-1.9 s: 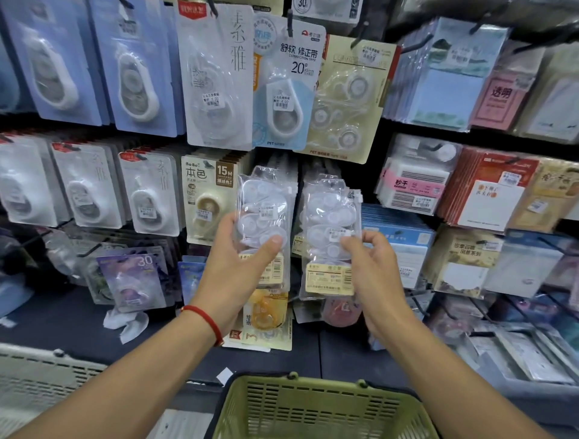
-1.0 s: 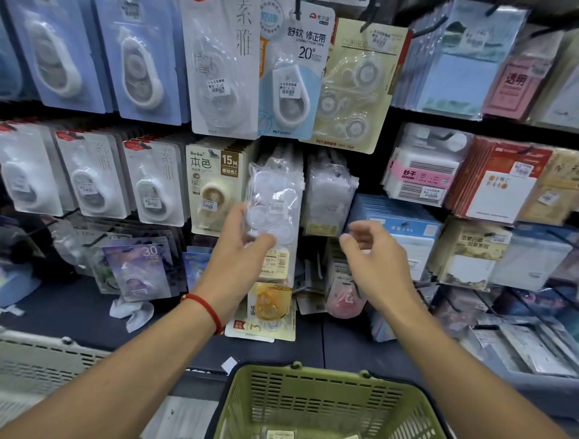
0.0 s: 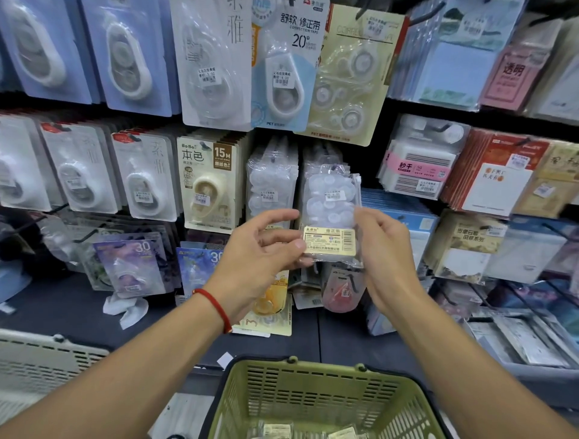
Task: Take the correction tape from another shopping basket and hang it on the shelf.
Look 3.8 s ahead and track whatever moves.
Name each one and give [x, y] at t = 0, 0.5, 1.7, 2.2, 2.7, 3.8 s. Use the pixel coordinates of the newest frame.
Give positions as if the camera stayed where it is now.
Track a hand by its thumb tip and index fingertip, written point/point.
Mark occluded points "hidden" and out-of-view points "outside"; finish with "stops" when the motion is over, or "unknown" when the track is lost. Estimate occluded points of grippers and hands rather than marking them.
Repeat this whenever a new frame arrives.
clear correction tape multipack with yellow label: [331, 215] [316, 201] [316, 201] [316, 201] [316, 201] hidden
clear correction tape multipack with yellow label: hidden hidden outside outside [265, 378] [337, 220]
clear correction tape multipack with yellow label: hidden hidden outside outside [253, 362] [257, 216]
left hand: [302, 248]/[298, 218] [270, 259]/[283, 211] outside outside/[292, 388] [260, 411]/[237, 387] [252, 204]/[259, 207]
right hand: [355, 211]/[336, 214] [311, 243]/[308, 197] outside outside/[298, 422] [273, 377]/[283, 353] [340, 204]/[338, 197]

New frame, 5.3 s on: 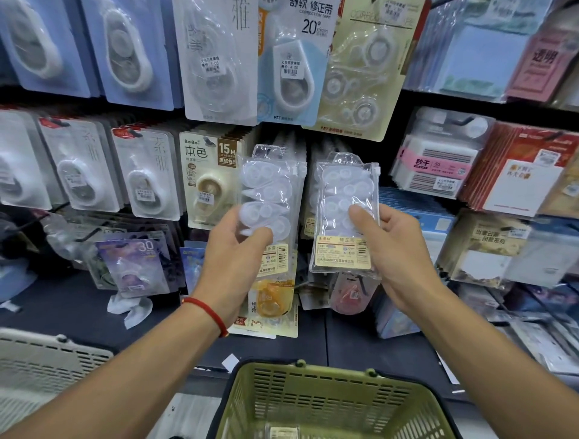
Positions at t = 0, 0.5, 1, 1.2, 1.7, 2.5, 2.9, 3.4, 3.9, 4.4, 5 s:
clear correction tape multipack with yellow label: [346, 215] [344, 219] [340, 168] hidden hidden hidden hidden hidden hidden hidden hidden
clear correction tape multipack with yellow label: [269, 213] [270, 213] [320, 226] [342, 221] [341, 219] [330, 191] stops
clear correction tape multipack with yellow label: outside outside outside outside outside outside outside outside outside [350, 369] [344, 248]
clear correction tape multipack with yellow label: outside outside outside outside outside outside outside outside outside [328, 357] [306, 245]
left hand: [268, 231]/[275, 211] [271, 233]/[273, 210] [312, 255]/[302, 211] [314, 263]/[311, 217] [315, 260]/[310, 216] [270, 266]/[287, 220] [241, 371]/[258, 336] outside/[227, 379] outside/[228, 381] [336, 354]/[332, 336] [309, 229]/[303, 235]
right hand: [353, 208]/[343, 213] [350, 211]/[340, 214] [330, 221]/[328, 224] [355, 208]/[348, 219] [356, 201]/[345, 214] [326, 241]/[322, 205] [320, 357]/[317, 357] outside outside/[293, 437] [340, 340]/[340, 294] [348, 231]/[356, 222]

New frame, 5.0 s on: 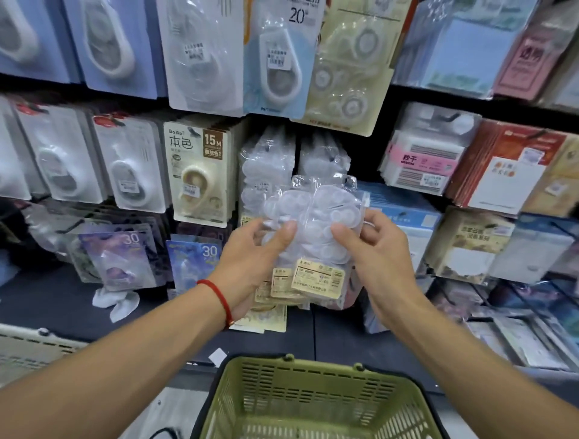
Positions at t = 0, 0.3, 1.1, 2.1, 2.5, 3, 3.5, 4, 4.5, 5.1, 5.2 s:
clear correction tape multipack with yellow label: [327, 243] [325, 218] [321, 170] hidden hidden hidden hidden hidden hidden hidden hidden
clear correction tape multipack with yellow label: [291, 240] [262, 222] [292, 237] [323, 185] hidden hidden hidden hidden hidden hidden hidden
clear correction tape multipack with yellow label: [274, 244] [252, 223] [262, 232] [274, 225] [325, 217] [327, 214] [320, 189] stops
left hand: [294, 224]/[289, 229] [262, 200]/[256, 200] [285, 218]/[272, 210] [274, 226]/[257, 197] [305, 239]/[298, 202] [310, 234]/[297, 201] [303, 235]/[290, 195] [330, 206]/[295, 162] [314, 211]/[296, 165] [248, 221]/[256, 172] [250, 220]/[251, 170]
right hand: [334, 226]/[342, 217] [335, 196]/[338, 186] [295, 225]/[293, 225] [317, 214]/[319, 206] [339, 206]/[332, 211] [339, 201]/[340, 202] [324, 242]/[318, 202] [324, 183]/[337, 161] [324, 178]/[352, 150] [278, 216]/[267, 177] [279, 219]/[270, 182]

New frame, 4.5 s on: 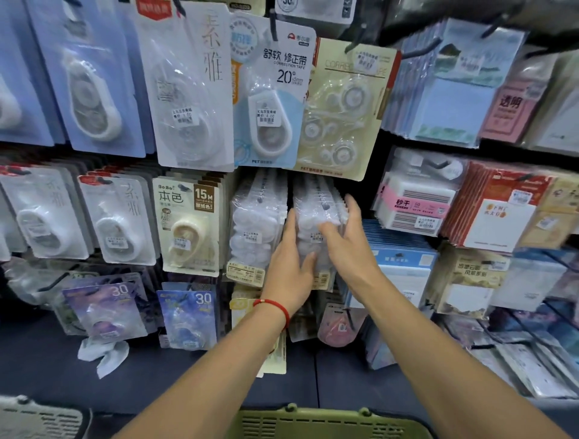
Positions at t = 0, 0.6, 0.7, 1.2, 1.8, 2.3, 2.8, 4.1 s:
left hand: [310, 255]/[289, 209] [243, 272]/[249, 221] [245, 270]/[244, 219] [250, 239]/[237, 205] [244, 261]/[226, 209] [230, 298]/[238, 241] [179, 215]/[150, 169] [168, 280]/[140, 223]
right hand: [318, 223]/[345, 191] [274, 265]/[261, 225] [275, 269]/[264, 230] [261, 242]/[291, 214] [302, 272]/[307, 238] [305, 276]/[308, 235] [191, 215]/[222, 177] [244, 273]/[246, 237]

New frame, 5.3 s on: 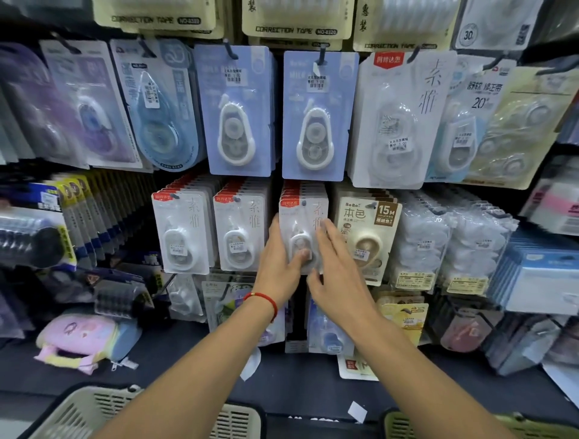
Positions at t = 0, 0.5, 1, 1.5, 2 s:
left hand: [304, 248]/[292, 212] [242, 278]/[239, 243] [220, 261]/[222, 228] [193, 256]/[187, 225] [192, 260]/[186, 225]
right hand: [314, 266]/[318, 221] [285, 265]/[273, 235] [252, 263]/[246, 224] [250, 264]/[234, 226] [241, 263]/[232, 228]

